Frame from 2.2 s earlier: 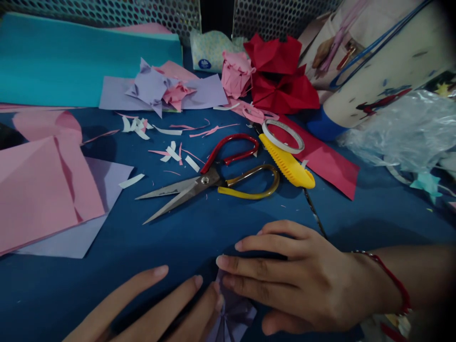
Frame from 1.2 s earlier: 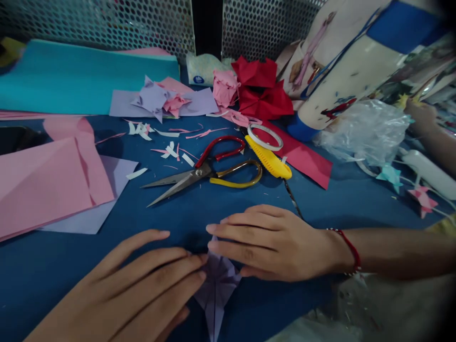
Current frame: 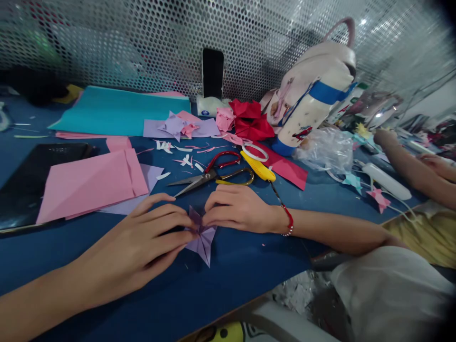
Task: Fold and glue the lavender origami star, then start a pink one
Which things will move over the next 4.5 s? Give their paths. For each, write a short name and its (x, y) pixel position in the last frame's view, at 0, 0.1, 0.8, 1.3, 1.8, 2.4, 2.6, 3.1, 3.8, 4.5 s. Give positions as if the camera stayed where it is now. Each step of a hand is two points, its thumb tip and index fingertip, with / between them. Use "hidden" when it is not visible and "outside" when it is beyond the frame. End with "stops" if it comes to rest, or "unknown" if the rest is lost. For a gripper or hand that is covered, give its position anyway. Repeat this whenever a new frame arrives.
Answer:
left hand: (181, 235)/(199, 242) (181, 236)/(199, 241) (180, 236)/(199, 243) (181, 236)/(197, 244) (181, 236)/(199, 242) (179, 239)/(198, 245) (180, 238)/(199, 244) (187, 247)/(209, 236) (197, 256)/(210, 235) (193, 248)/(214, 227)
right hand: (206, 227)/(203, 223) (207, 231)/(203, 225) (207, 234)/(206, 229) (207, 233)/(205, 228) (201, 228)/(202, 222) (207, 225)/(207, 224) (208, 225)/(204, 226) (203, 224)/(207, 224) (212, 213)/(210, 219) (212, 220)/(206, 217)

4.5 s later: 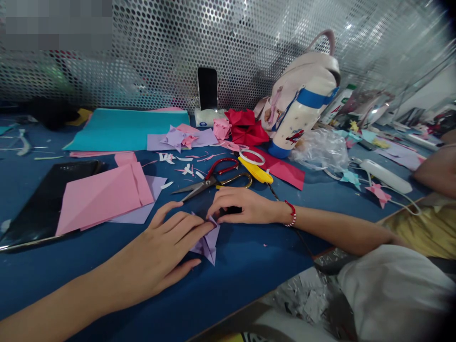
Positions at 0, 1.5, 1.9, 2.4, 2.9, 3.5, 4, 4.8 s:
lavender origami star: (207, 237) (212, 235) (214, 236) (212, 237) (206, 237) (216, 233) stops
left hand: (198, 251)/(216, 231) (192, 246)/(213, 241) (190, 248)/(214, 244) (210, 219)/(210, 219) (204, 214)/(209, 220) (206, 222)/(211, 224) (215, 218)/(215, 222) (223, 215)/(217, 217)
right hand: (214, 224)/(208, 222) (214, 226)/(205, 224) (214, 228)/(207, 223) (214, 226)/(216, 222) (217, 225)/(215, 224) (217, 220)/(216, 225) (220, 224)/(216, 226) (227, 228)/(222, 231)

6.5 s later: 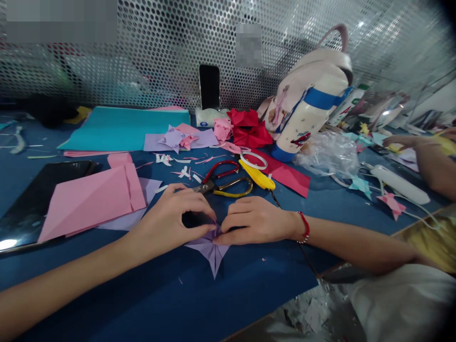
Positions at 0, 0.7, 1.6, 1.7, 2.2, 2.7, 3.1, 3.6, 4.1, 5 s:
left hand: (214, 224)/(214, 224) (214, 217)/(214, 224) (216, 226)/(212, 225) (215, 224)/(212, 225) (212, 219)/(211, 225) (208, 221)/(213, 227) (207, 222)/(214, 225) (210, 220)/(215, 224) (210, 220)/(212, 226) (200, 252)/(212, 246)
right hand: (222, 240)/(216, 241) (221, 238)/(210, 242) (220, 247)/(213, 240) (220, 247)/(213, 239) (221, 245)/(213, 240) (220, 246)/(215, 240) (224, 245)/(217, 238) (226, 235)/(221, 235) (220, 235)/(217, 235) (212, 236)/(214, 232)

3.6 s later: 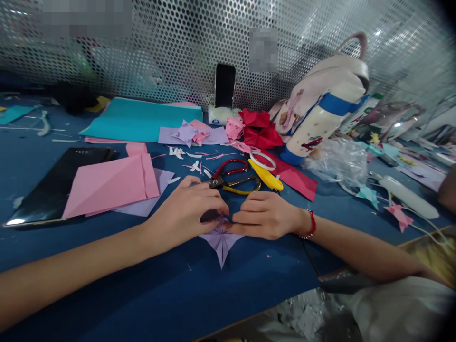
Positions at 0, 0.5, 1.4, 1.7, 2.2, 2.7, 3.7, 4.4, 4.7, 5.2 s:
left hand: (218, 214)/(223, 218) (218, 214)/(220, 219) (210, 241)/(220, 238) (210, 242)/(218, 242) (209, 241)/(219, 240) (209, 236)/(227, 239) (207, 242)/(222, 238) (217, 216)/(207, 216) (220, 214)/(210, 216) (211, 211)/(210, 220)
right hand: (234, 228)/(228, 228) (228, 228)/(225, 228) (221, 228)/(221, 226) (222, 228)/(221, 226) (221, 229)/(218, 227) (221, 228)/(220, 225) (220, 226)/(217, 218) (215, 236)/(215, 223) (219, 233)/(220, 219) (220, 226)/(220, 225)

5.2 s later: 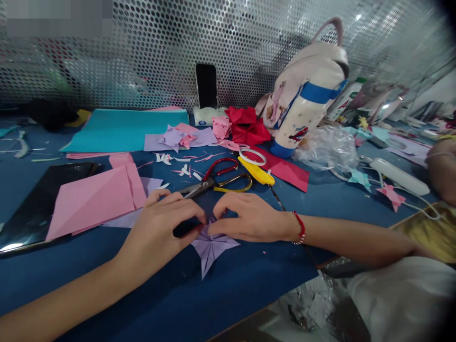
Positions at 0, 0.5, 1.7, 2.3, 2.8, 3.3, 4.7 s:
lavender origami star: (210, 241) (217, 238) (219, 240) (215, 240) stops
left hand: (201, 215)/(201, 224) (204, 221)/(208, 228) (212, 220)/(209, 230) (209, 219)/(210, 228) (210, 220)/(209, 228) (213, 221)/(214, 227) (203, 221)/(205, 224)
right hand: (211, 229)/(212, 227) (215, 227)/(221, 230) (218, 227)/(221, 233) (217, 233)/(221, 234) (217, 233)/(221, 235) (217, 235)/(218, 237) (218, 236)/(218, 239)

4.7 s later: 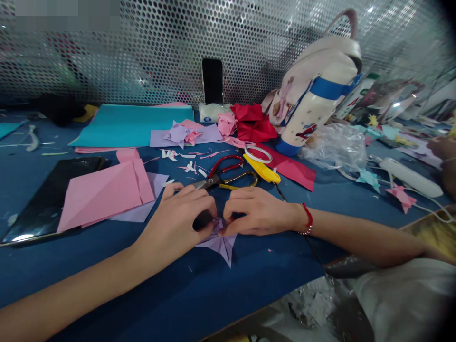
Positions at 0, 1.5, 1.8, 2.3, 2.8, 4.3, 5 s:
left hand: (209, 217)/(211, 220) (219, 216)/(217, 220) (216, 218)/(216, 224) (209, 213)/(210, 216) (214, 220)/(213, 219) (213, 219)/(215, 221) (211, 216)/(221, 207)

